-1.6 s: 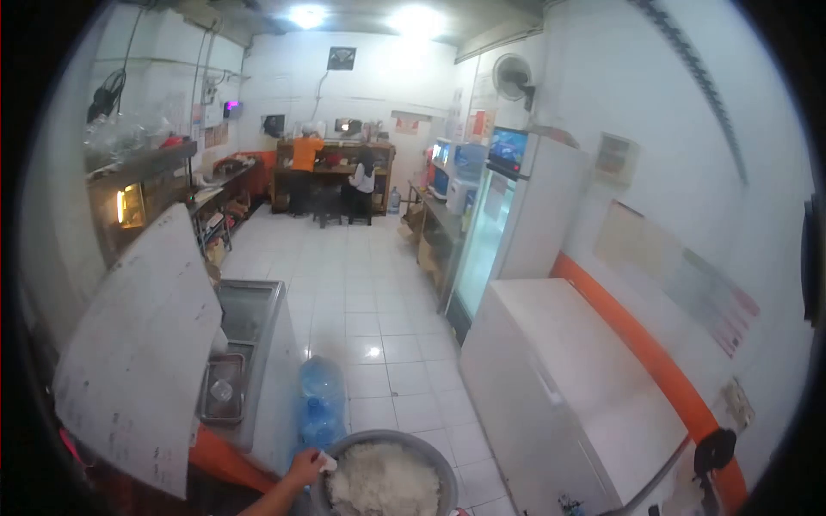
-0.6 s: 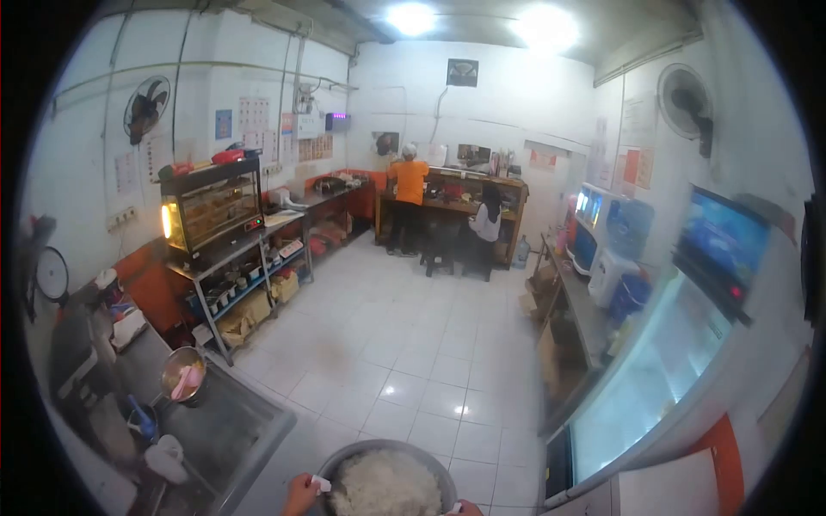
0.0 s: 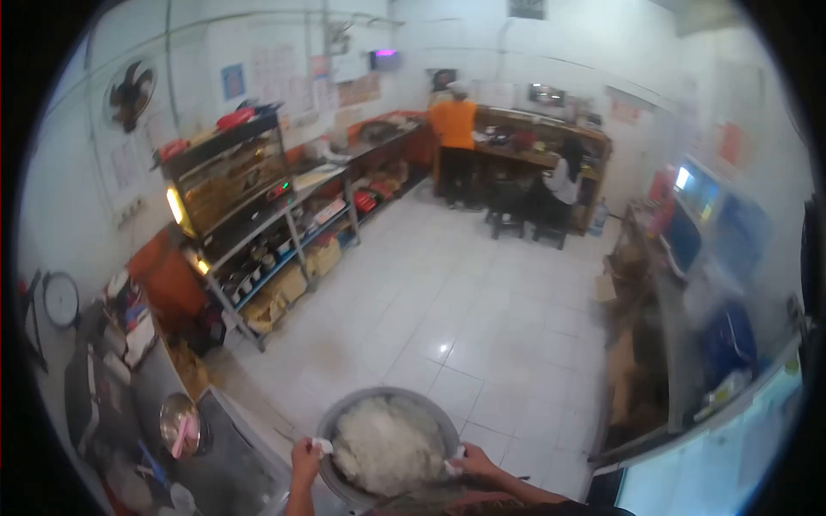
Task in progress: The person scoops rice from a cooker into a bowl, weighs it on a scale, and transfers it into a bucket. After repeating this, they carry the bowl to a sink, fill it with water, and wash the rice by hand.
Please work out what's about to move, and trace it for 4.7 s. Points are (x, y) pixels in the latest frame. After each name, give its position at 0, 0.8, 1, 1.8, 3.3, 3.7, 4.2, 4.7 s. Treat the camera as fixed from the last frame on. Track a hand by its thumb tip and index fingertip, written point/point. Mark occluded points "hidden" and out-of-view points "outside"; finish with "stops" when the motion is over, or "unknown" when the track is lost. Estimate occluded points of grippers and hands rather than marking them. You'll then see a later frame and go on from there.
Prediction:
grey inner pot of cooked rice: (388, 445) (272, 332) (244, 317) (110, 273) (88, 316) (92, 323) stops
white tissue: (323, 446) (234, 335) (212, 332) (87, 286) (74, 330) (84, 308) (92, 310) (100, 308)
white tissue: (456, 461) (308, 302) (268, 280) (120, 235) (88, 287) (92, 293) (76, 270) (78, 268)
left hand: (318, 447)/(316, 447) (230, 335)/(231, 340) (210, 329)/(210, 334) (87, 285)/(88, 287) (72, 329)/(74, 333) (82, 309)/(84, 311) (90, 311)/(91, 313) (98, 308)/(100, 310)
right hand: (449, 463)/(449, 454) (300, 306)/(302, 309) (260, 281)/(261, 284) (117, 237)/(115, 241) (86, 287)/(85, 292) (90, 293)/(89, 299) (76, 270)/(75, 271) (61, 265)/(60, 266)

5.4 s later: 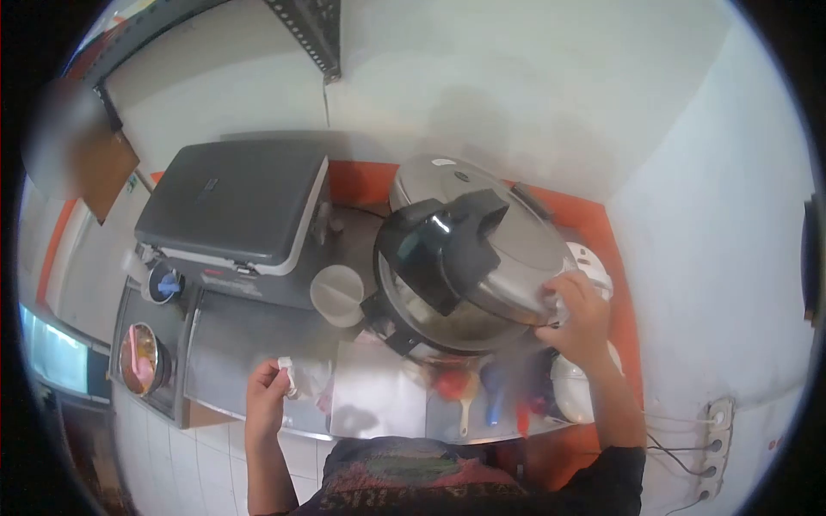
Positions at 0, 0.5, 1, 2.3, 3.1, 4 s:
white tissue: (288, 377) (358, 416) hidden hidden hidden hidden
white tissue: (559, 308) (561, 368) (499, 389) hidden hidden hidden
left hand: (287, 371)/(289, 371) (366, 416)/(366, 413) (470, 403)/(466, 397) (365, 490)/(370, 488) outside (167, 277)/(168, 257)
right hand: (550, 320)/(556, 286) (536, 366)/(549, 348) (497, 392)/(506, 383) outside outside (298, 475)/(303, 468)

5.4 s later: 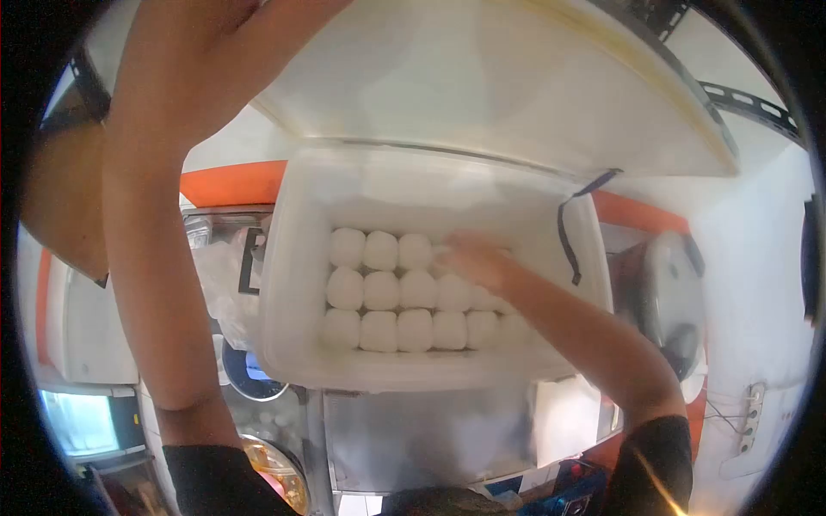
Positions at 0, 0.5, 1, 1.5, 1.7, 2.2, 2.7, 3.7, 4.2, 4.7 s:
grey cooler box lid: (484, 77) (438, 54) (663, 252) hidden hidden hidden hidden hidden hidden hidden
white wrapped rice portions: (452, 254) (401, 249) (616, 469) outside outside outside outside outside outside hidden
left hand: outside outside (279, 355)/(354, 192) (539, 462)/(557, 437) (555, 495)/(562, 476) outside outside outside unknown
right hand: (440, 257)/(444, 247) (369, 266)/(403, 230) outside/(625, 437) outside outside outside outside outside outside outside

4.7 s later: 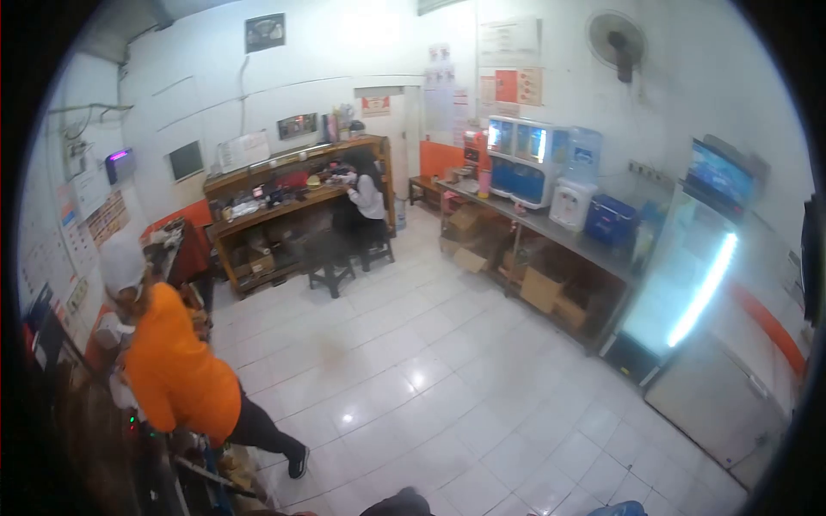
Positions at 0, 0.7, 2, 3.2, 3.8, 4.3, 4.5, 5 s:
left hand: (337, 487)/(328, 479) (611, 348)/(610, 348) unknown
right hand: outside/(532, 515) outside unknown

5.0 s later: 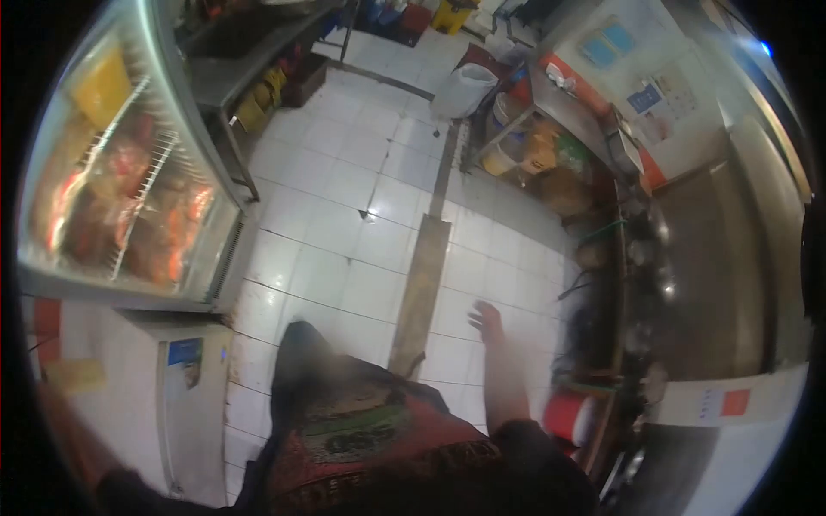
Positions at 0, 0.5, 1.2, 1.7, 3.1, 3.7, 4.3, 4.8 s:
right hand: (481, 304)/(479, 301) (432, 201)/(428, 203) outside outside outside outside outside outside

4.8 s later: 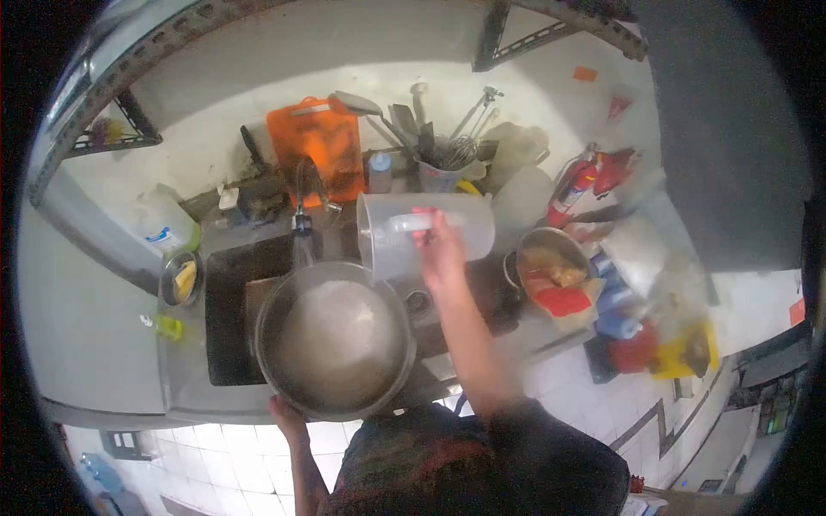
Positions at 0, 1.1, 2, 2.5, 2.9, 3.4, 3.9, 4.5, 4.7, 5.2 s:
clear plastic pitcher: (425, 233) (186, 308) (278, 292) (285, 280) (260, 284) stops
chrome faucet spout: (302, 196) (302, 196) (294, 206) (279, 201) stops
left hand: (275, 396)/(285, 393) (187, 383)/(195, 366) (263, 316)/(263, 315) (267, 303)/(263, 302) (235, 316)/(241, 317) (255, 381)/(264, 381) (266, 372)/(268, 372) stops
right hand: (443, 212)/(428, 211) (228, 303)/(212, 307) (280, 221)/(291, 215) (261, 214)/(277, 200) (261, 212)/(270, 209) (278, 237)/(283, 231) (315, 319)/(333, 294) (329, 318)/(328, 303) (337, 349)/(331, 334) (306, 331)/(314, 320)

